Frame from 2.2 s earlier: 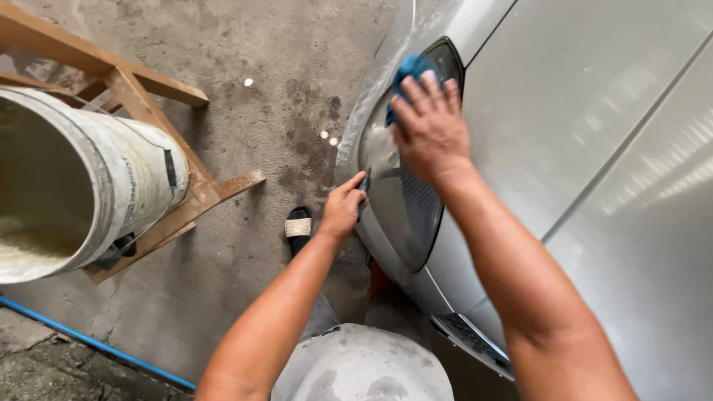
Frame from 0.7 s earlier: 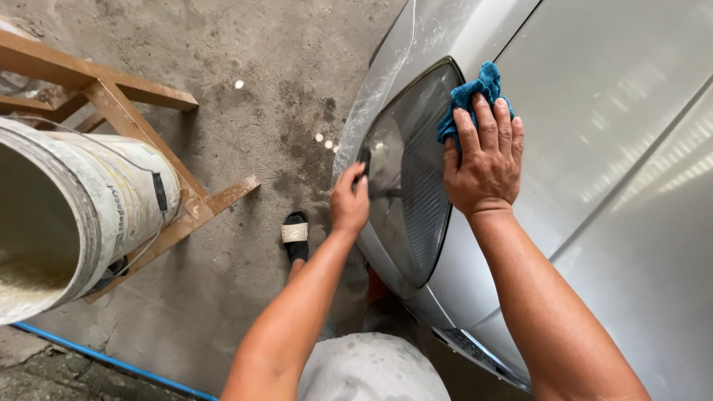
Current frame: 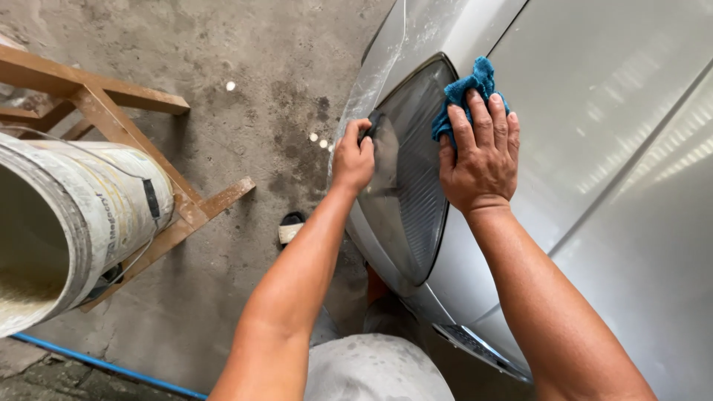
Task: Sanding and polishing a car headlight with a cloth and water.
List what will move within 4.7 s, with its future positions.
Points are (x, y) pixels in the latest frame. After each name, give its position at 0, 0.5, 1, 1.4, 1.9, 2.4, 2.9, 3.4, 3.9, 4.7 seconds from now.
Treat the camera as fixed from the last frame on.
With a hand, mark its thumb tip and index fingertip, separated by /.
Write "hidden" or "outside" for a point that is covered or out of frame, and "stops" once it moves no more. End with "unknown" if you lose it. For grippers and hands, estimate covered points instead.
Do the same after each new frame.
dark gray sandpaper sheet: (367, 131) (362, 142) (354, 158) (359, 148) (365, 144) (357, 155) (360, 146) (380, 144) (392, 143) (393, 153)
left hand: (369, 142)/(367, 126) (359, 154)/(357, 137) (354, 165)/(353, 144) (355, 161)/(356, 139) (359, 156)/(363, 130) (356, 163)/(356, 142) (358, 154)/(360, 130) (377, 159)/(380, 129) (391, 162)/(395, 129) (395, 176)/(398, 144)

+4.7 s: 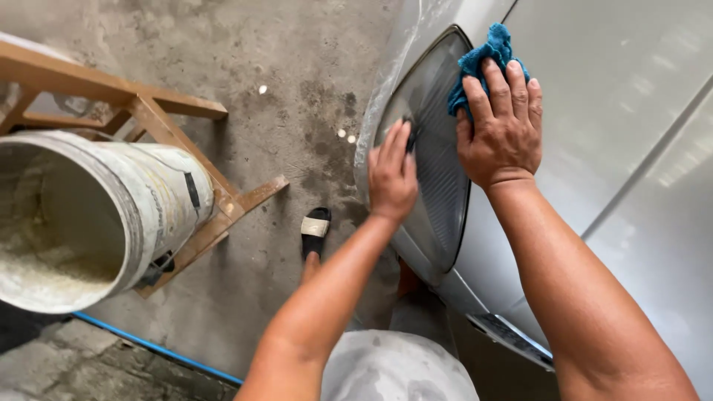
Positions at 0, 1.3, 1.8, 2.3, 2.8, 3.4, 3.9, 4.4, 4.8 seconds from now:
blue cloth: (487, 67) (484, 69) (487, 65) (483, 68) (409, 78) (456, 107) (467, 103) stops
dark gray sandpaper sheet: (409, 134) (431, 110) (411, 137) (409, 141) (369, 192) (371, 169) (393, 167) (406, 161) (426, 83)
left hand: (412, 157)/(412, 124) (423, 131)/(433, 94) (410, 155)/(411, 121) (408, 164)/(409, 133) (368, 202)/(368, 182) (371, 179)/(368, 155) (394, 185)/(392, 160) (405, 179)/(404, 149) (422, 103)/(430, 67)
right hand: (464, 112)/(471, 81) (460, 110)/(468, 80) (462, 112)/(468, 83) (460, 113)/(465, 82) (396, 125)/(398, 95) (439, 161)/(430, 138) (447, 143)/(451, 111) stops

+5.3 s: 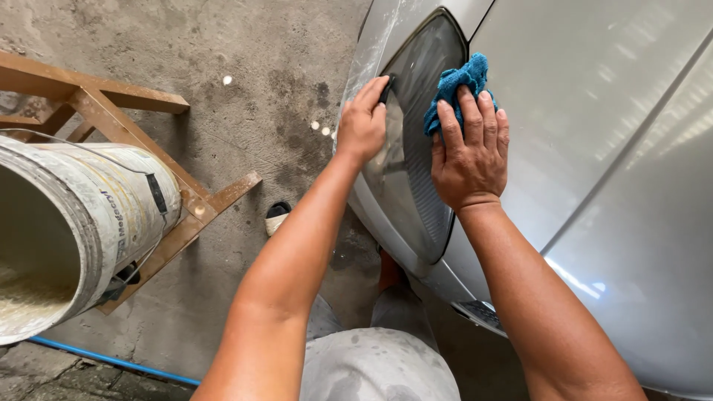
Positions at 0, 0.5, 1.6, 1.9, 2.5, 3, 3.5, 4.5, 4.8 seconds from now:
dark gray sandpaper sheet: (385, 90) (376, 104) (371, 108) (371, 158) (370, 161) (364, 161) (364, 159) (370, 132) (365, 152)
left hand: (379, 107)/(382, 77) (373, 115)/(375, 88) (370, 123)/(372, 95) (376, 173)/(372, 145) (373, 173)/(363, 153) (368, 176)/(359, 155) (367, 171)/(358, 150) (375, 144)/(368, 120) (368, 161)/(362, 139)

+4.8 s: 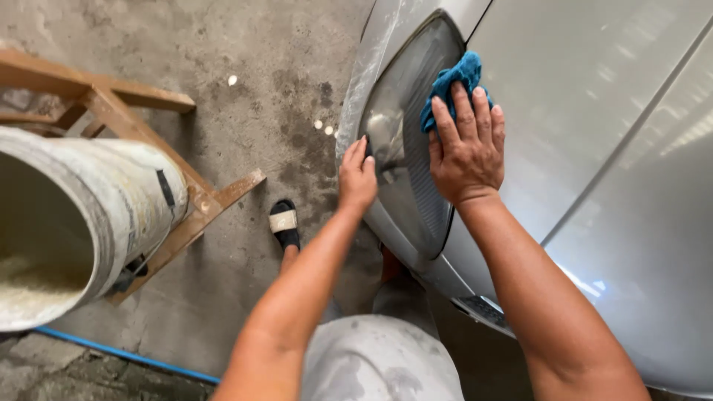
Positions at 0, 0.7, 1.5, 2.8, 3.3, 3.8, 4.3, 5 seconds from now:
blue cloth: (455, 87) (363, 189) (404, 238) outside (62, 201) outside outside outside
dark gray sandpaper sheet: (367, 149) (297, 260) (265, 286) (25, 338) (36, 363) (15, 292) outside (4, 286)
left hand: (370, 158)/(364, 136) (298, 255)/(301, 235) (253, 284)/(265, 255) (23, 343)/(16, 327) (36, 368)/(31, 352) (16, 296)/(13, 285) outside (0, 291)/(9, 284)
right hand: (434, 137)/(436, 106) (377, 221)/(379, 205) (400, 255)/(390, 249) (19, 254)/outside (137, 216)/(124, 209) outside outside outside

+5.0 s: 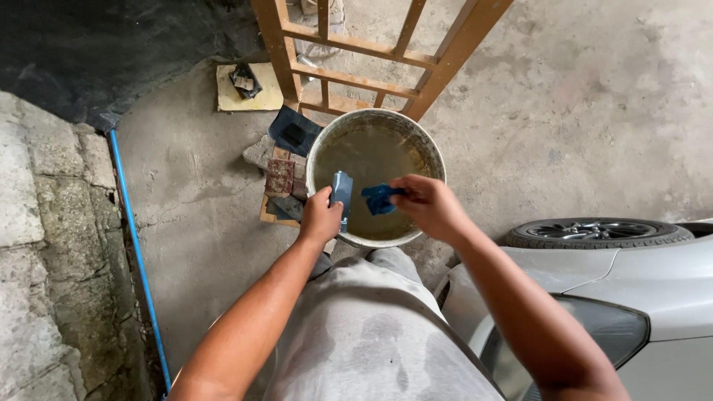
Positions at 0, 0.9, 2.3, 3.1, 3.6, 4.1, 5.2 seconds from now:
blue cloth: (381, 199) (376, 176) (381, 158) (447, 249) (632, 348) (490, 362) (573, 360)
dark gray sandpaper sheet: (341, 198) (343, 200) (371, 196) (412, 254) (470, 323) (458, 339) (466, 347)
left hand: (341, 201)/(338, 198) (343, 202)/(338, 188) (372, 191)/(380, 183) (411, 256)/(426, 240) (471, 325)/(482, 311) (459, 343)/(466, 326) (467, 350)/(474, 330)
right hand: (394, 201)/(390, 188) (368, 172)/(381, 164) (388, 131)/(385, 149) (443, 241)/(455, 234) (608, 347)/(638, 341) (468, 381)/(472, 370) (557, 372)/(553, 350)

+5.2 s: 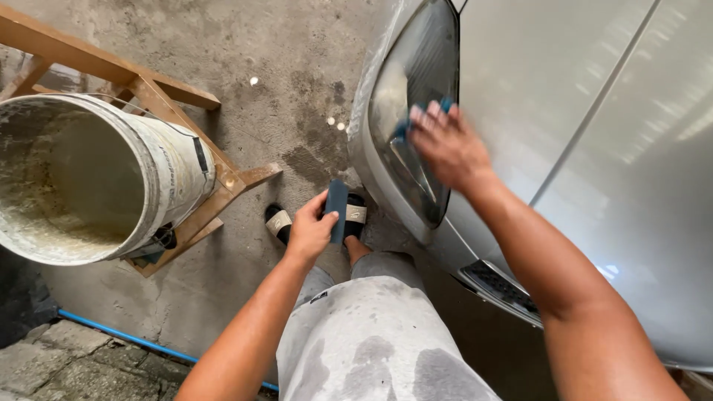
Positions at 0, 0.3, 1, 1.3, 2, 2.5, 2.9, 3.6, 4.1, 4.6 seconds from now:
blue cloth: (421, 120) (421, 164) (487, 101) (492, 98) (470, 117) (473, 123) (473, 117) (471, 120) (470, 119) (359, 233)
dark gray sandpaper sheet: (336, 212) (362, 176) (417, 156) (425, 176) (430, 181) (428, 177) (435, 185) (432, 187) (411, 195) (275, 267)
left hand: (336, 214)/(333, 189) (361, 179)/(358, 152) (440, 176)/(413, 138) (445, 200)/(420, 161) (450, 208)/(428, 168) (440, 184)/(408, 155) (439, 199)/(422, 172) (421, 201)/(425, 175) (414, 191)/(402, 175) (269, 268)/(267, 250)
right hand: (431, 144)/(410, 128) (433, 193)/(413, 183) (468, 125)/(472, 100) (468, 123)/(473, 98) (447, 149)/(455, 116) (451, 145)/(455, 121) (453, 142)/(455, 118) (453, 144)/(455, 120) (450, 142)/(453, 119) (357, 218)/(353, 199)

